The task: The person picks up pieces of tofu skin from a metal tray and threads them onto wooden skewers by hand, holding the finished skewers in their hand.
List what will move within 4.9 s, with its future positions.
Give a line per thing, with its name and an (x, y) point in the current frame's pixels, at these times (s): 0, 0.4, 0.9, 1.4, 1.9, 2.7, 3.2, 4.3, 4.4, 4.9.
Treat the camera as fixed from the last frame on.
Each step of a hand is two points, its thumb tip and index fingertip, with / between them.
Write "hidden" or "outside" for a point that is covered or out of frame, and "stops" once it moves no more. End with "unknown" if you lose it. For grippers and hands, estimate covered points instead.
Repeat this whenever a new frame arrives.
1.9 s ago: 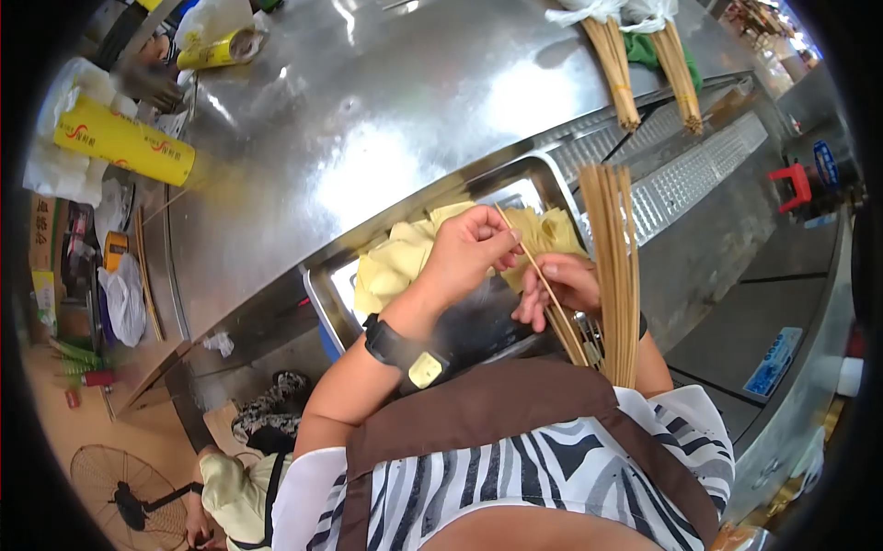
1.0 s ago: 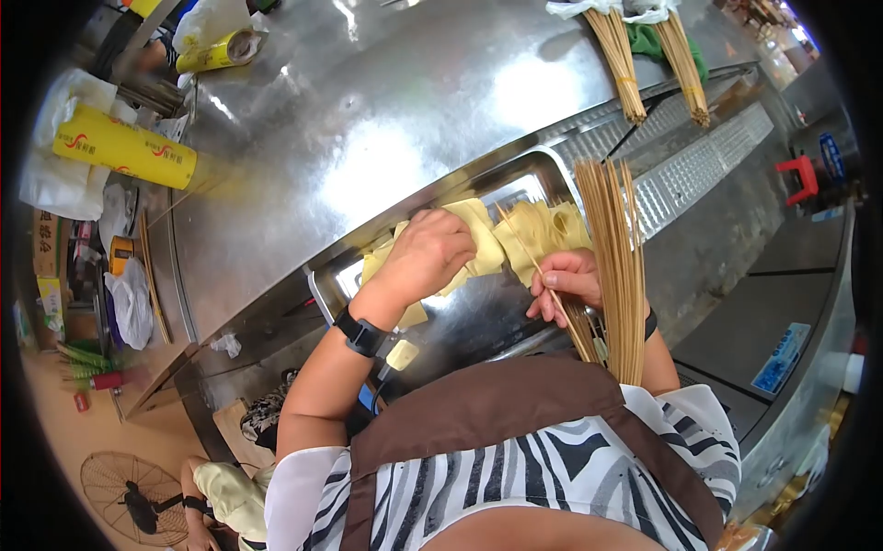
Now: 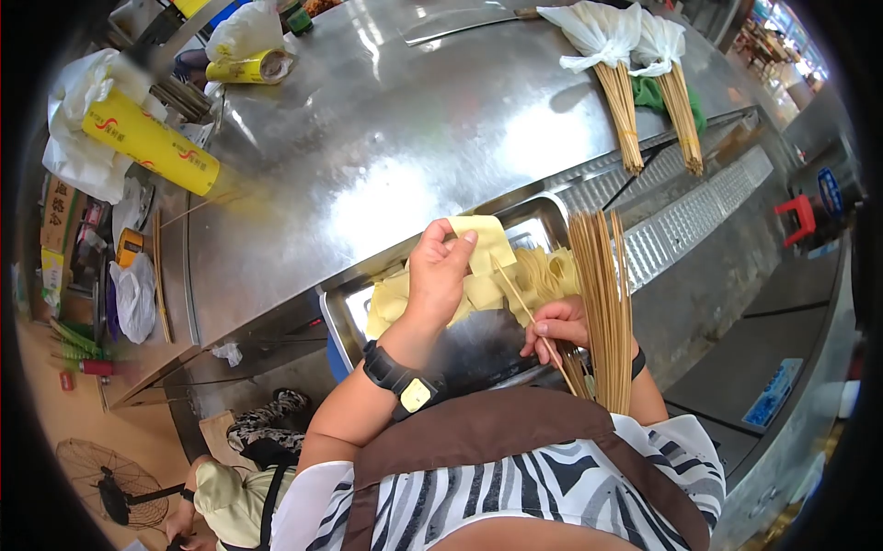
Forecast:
single wooden skewer: (535, 324) (538, 332) (539, 330) (539, 329) (544, 330) (545, 330) (552, 331) hidden hidden hidden
yellow tofu skin piece: (483, 242) (486, 248) (498, 264) (498, 266) (507, 275) (518, 287) (526, 283) hidden hidden (521, 283)
left hand: (472, 233)/(471, 225) (484, 255)/(473, 232) (488, 263)/(486, 242) (482, 259)/(480, 241) (498, 269)/(493, 251) (517, 292)/(519, 277) (523, 280)/(527, 273) (572, 257)/(572, 257) (567, 258)/(566, 259) (485, 287)/(484, 270)
right hand: (536, 324)/(533, 344) (535, 323)/(535, 345) (535, 323)/(536, 344) (535, 323)/(535, 342) (537, 321)/(537, 340) (540, 322)/(543, 328) (545, 310)/(556, 317) (541, 329)/(527, 333) (540, 329)/(527, 335) (549, 313)/(544, 322)

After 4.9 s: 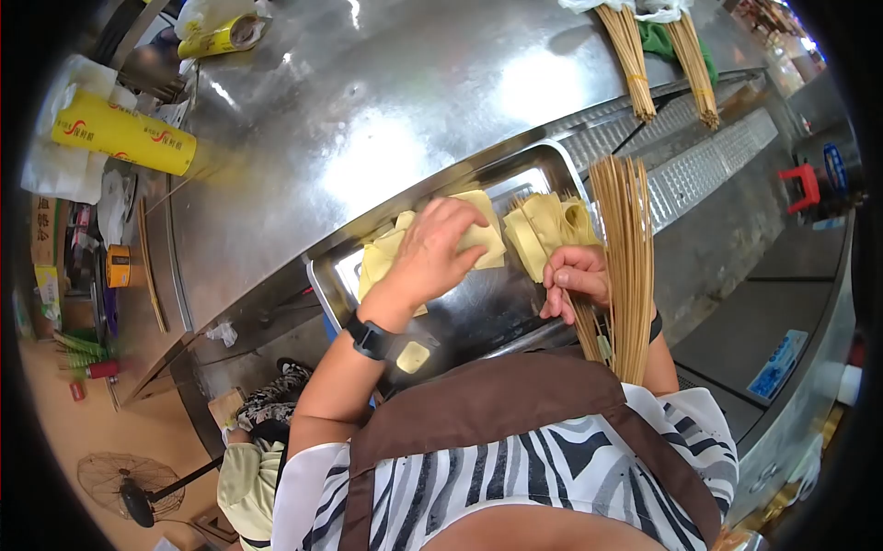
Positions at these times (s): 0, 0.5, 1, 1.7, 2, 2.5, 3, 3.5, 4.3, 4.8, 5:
single wooden skewer: (555, 273) (550, 271) (549, 277) (547, 289) (548, 289) (548, 290) (547, 291) (550, 289) (554, 288) (560, 285) (567, 291)
yellow tofu skin piece: (477, 223) (474, 225) (476, 209) (485, 187) (492, 199) (499, 216) (504, 220) (516, 230) (523, 244) (537, 239) (543, 238)
left hand: (484, 246)/(483, 227) (467, 255)/(466, 249) (450, 203)/(454, 201) (483, 204)/(481, 186) (492, 218)/(489, 194) (490, 219)/(484, 194) (486, 216)/(480, 192) (500, 231)/(496, 212) (511, 234)/(518, 229) (527, 223)/(530, 224) (533, 222)/(531, 219)
right hand: (557, 275)/(551, 285) (551, 274)/(545, 285) (550, 279)/(545, 300) (544, 290)/(543, 308) (543, 290)/(542, 309) unknown

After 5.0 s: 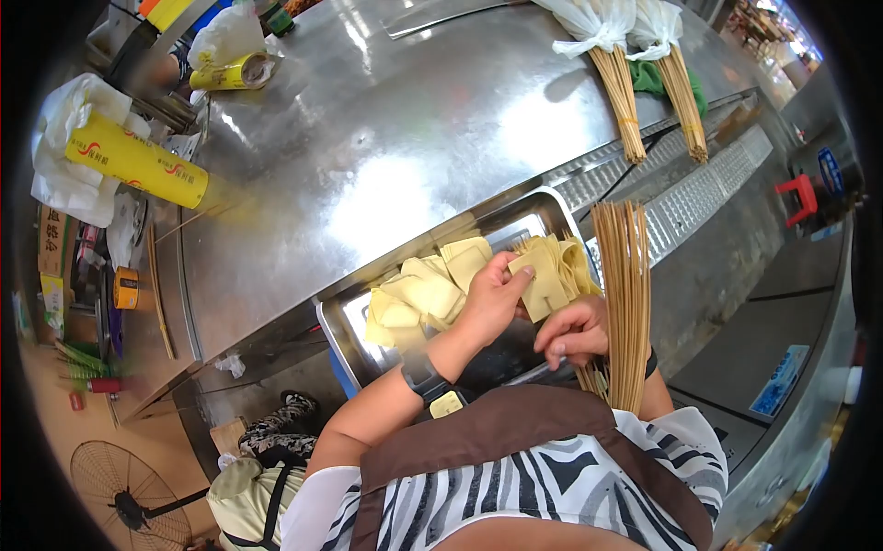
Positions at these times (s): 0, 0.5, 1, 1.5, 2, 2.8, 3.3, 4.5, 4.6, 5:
bundle of wooden skewers: (626, 303) (605, 310) (606, 320) (620, 318) (617, 314) stops
single wooden skewer: hidden hidden hidden (553, 346) (550, 327) (543, 328) (542, 336) stops
yellow tofu skin piece: (466, 259) (466, 259) (466, 259) (466, 259) (466, 259) (480, 263) (474, 236) (502, 277) (503, 278) (497, 266)
left hand: (529, 267)/(528, 264) (560, 263)/(553, 255) (556, 265)/(552, 265) (513, 280)/(509, 277) (475, 310)/(483, 286) (464, 249)/(465, 249) (470, 238)/(469, 225) (493, 274)/(490, 252) (493, 278)/(489, 254) (474, 259)/(473, 249)
right hand: (551, 342)/(543, 340) (535, 342)/(520, 346) (539, 342)/(524, 349) (549, 324)/(541, 338) (549, 326)/(546, 338) (545, 326)/(543, 342) (542, 336)/(539, 349) (539, 333)/(539, 347) unknown

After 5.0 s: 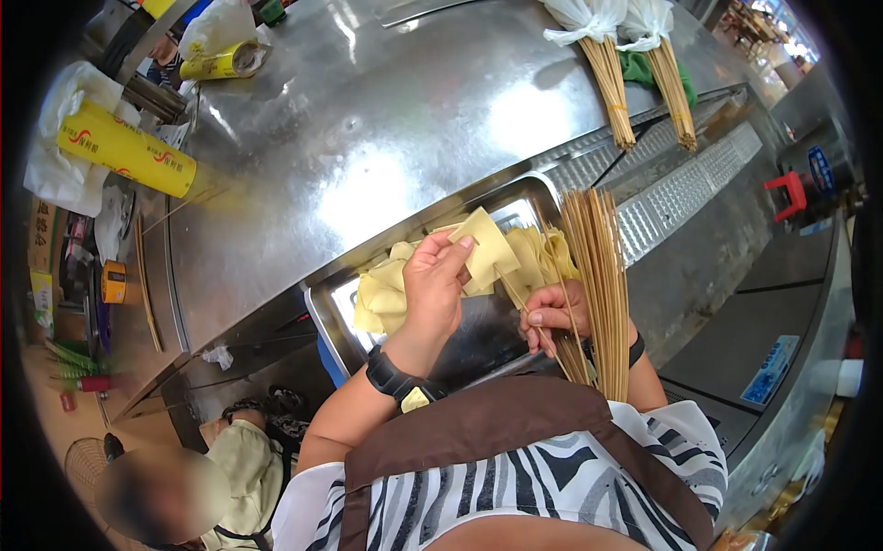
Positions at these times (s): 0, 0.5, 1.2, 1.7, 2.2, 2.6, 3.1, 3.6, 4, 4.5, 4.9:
yellow tofu skin piece: (486, 248) (490, 254) (511, 278) (518, 270) (526, 257) hidden hidden hidden hidden hidden hidden
left hand: (463, 241)/(462, 231) (475, 253)/(469, 243) (509, 291)/(503, 260) (514, 265)/(520, 258) (521, 264)/(509, 249) (562, 245)/(560, 241) (507, 264)/(502, 262) (422, 290)/(418, 264) (416, 303)/(403, 277) (387, 292)/(386, 279) (391, 278)/(402, 270)
right hand: (530, 312)/(529, 329) (530, 311)/(530, 329) (532, 315)/(534, 310) (533, 309)/(552, 313) (541, 320)/(524, 324) (529, 319)/(515, 325) (543, 302)/(534, 317) stops

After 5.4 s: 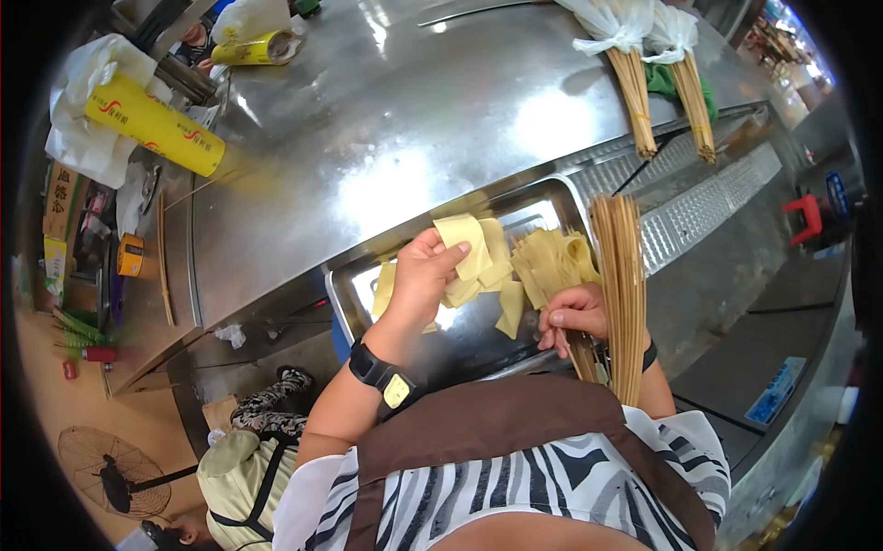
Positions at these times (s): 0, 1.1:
yellow tofu skin piece: (464, 244) (488, 226)
left hand: (464, 240)/(469, 230) (488, 252)/(488, 237)

